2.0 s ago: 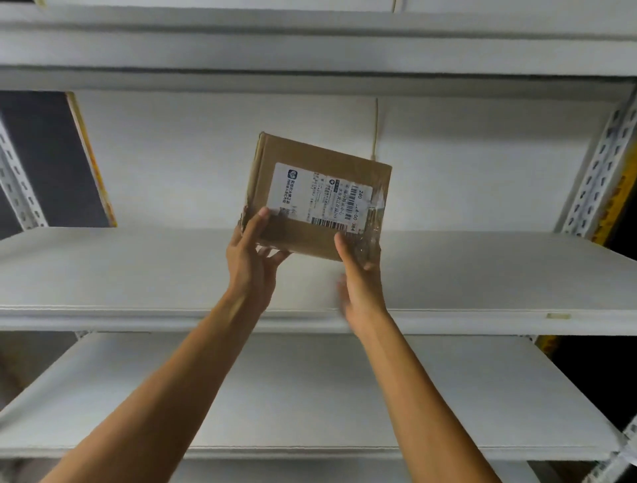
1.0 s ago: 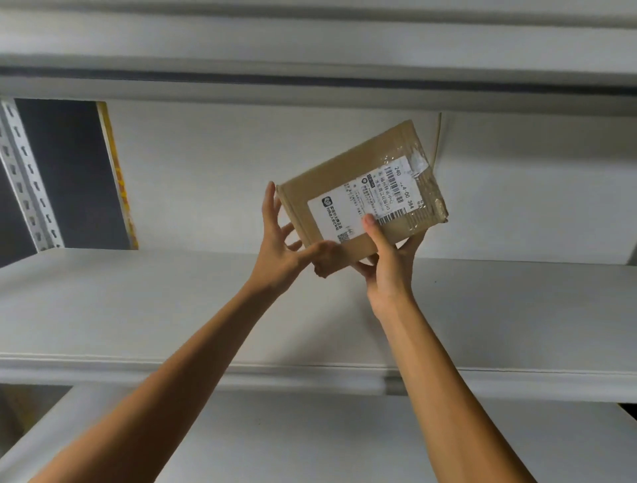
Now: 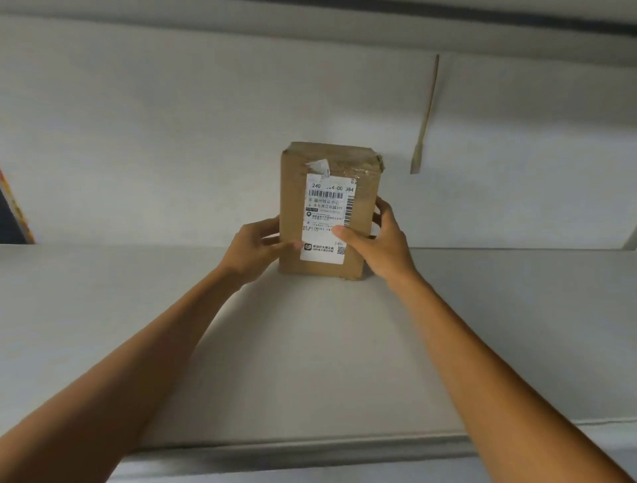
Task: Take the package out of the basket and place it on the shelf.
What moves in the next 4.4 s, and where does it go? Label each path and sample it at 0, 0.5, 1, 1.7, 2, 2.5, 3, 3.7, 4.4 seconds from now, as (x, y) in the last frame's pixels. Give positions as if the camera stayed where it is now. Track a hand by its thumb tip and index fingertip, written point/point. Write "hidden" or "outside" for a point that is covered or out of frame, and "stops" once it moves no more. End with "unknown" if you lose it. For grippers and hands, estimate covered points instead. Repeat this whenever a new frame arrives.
left hand: (300, 246)/(302, 223) (307, 237)/(303, 219) (296, 255)/(298, 232) outside unknown
right hand: (337, 228)/(367, 193) (336, 243)/(351, 209) (357, 235)/(363, 224) outside unknown

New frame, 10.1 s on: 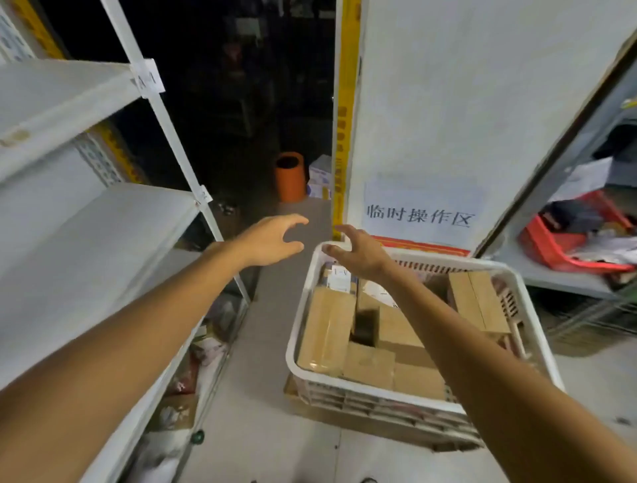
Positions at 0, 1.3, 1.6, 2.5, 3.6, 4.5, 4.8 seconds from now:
cardboard box with torn-open end: (326, 331) (327, 323) (337, 324) (282, 221) outside outside outside
left hand: (304, 242)/(306, 217) (326, 316)/(310, 285) (335, 311)/(325, 293) (328, 230)/(224, 196) outside outside outside
right hand: (320, 244)/(334, 228) (332, 312)/(342, 305) (345, 306)/(346, 302) (320, 195)/(299, 188) (35, 297)/(33, 254) outside outside

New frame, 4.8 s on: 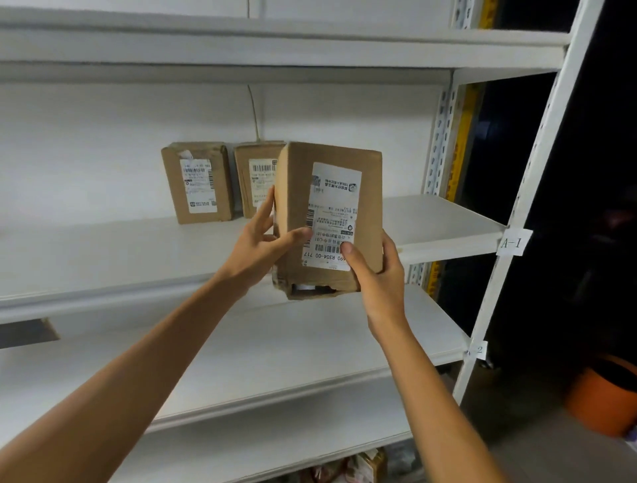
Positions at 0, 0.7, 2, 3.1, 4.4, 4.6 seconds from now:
cardboard box with torn-open end: (328, 219) (322, 164) (341, 152) (332, 170) (316, 174) (316, 174)
left hand: (309, 233)/(281, 178) (310, 176)/(281, 162) (330, 171)/(318, 172) (326, 195)/(299, 162) (311, 207)/(314, 192) (320, 218)/(327, 204)
right hand: (345, 244)/(365, 224) (352, 192)/(368, 195) (353, 158)/(387, 158) (338, 180)/(345, 171) (333, 198)/(341, 188) (339, 214)/(353, 202)

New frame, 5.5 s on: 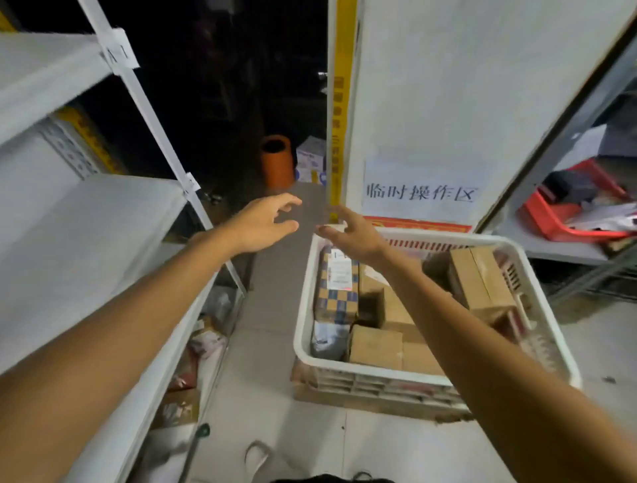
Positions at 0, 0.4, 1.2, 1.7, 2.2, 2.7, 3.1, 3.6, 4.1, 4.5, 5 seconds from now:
plain cardboard box with A-1 tag: (400, 312) (400, 312) (417, 307) (420, 307) (420, 283) (404, 188) (348, 116) (214, 67) outside outside outside
left hand: (297, 221)/(302, 200) (364, 278)/(370, 264) (403, 324)/(385, 290) (411, 312)/(392, 297) (397, 308)/(381, 278) (363, 190)/(358, 185) (331, 150)/(289, 106) (217, 141)/(146, 88) (43, 252)/outside unknown
right hand: (312, 226)/(324, 210) (392, 284)/(399, 272) (442, 319)/(453, 313) (443, 320)/(444, 314) (450, 293)/(449, 288) (441, 176)/(437, 166) (387, 99)/(391, 90) (283, 68)/(273, 22) (109, 114)/(83, 73) outside outside

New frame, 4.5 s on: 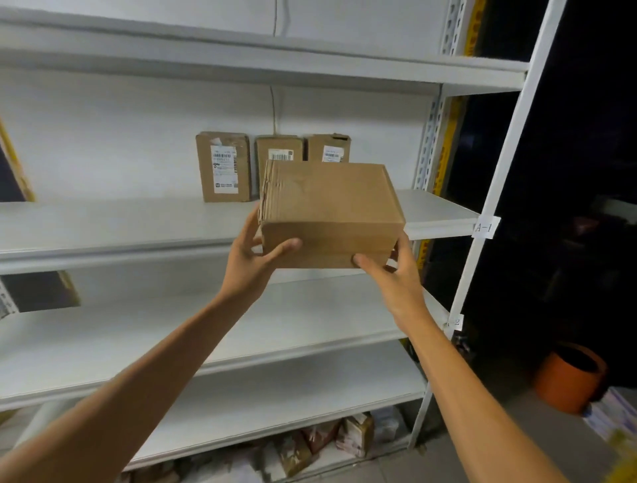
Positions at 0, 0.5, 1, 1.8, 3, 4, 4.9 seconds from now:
plain cardboard box with A-1 tag: (331, 214) (295, 207) (307, 199) (321, 172) (378, 166) (384, 162) (382, 159)
left hand: (301, 243)/(275, 201) (267, 243)/(238, 191) (278, 191)/(279, 187) (302, 173)/(291, 147) (369, 174)/(342, 146) (370, 170)/(371, 158) (382, 183)/(384, 174)
right hand: (356, 255)/(382, 222) (324, 220)/(340, 204) (326, 210)/(339, 190) (338, 185)/(356, 170) (377, 182)/(396, 164) (378, 174)/(394, 164) (402, 175)/(404, 172)

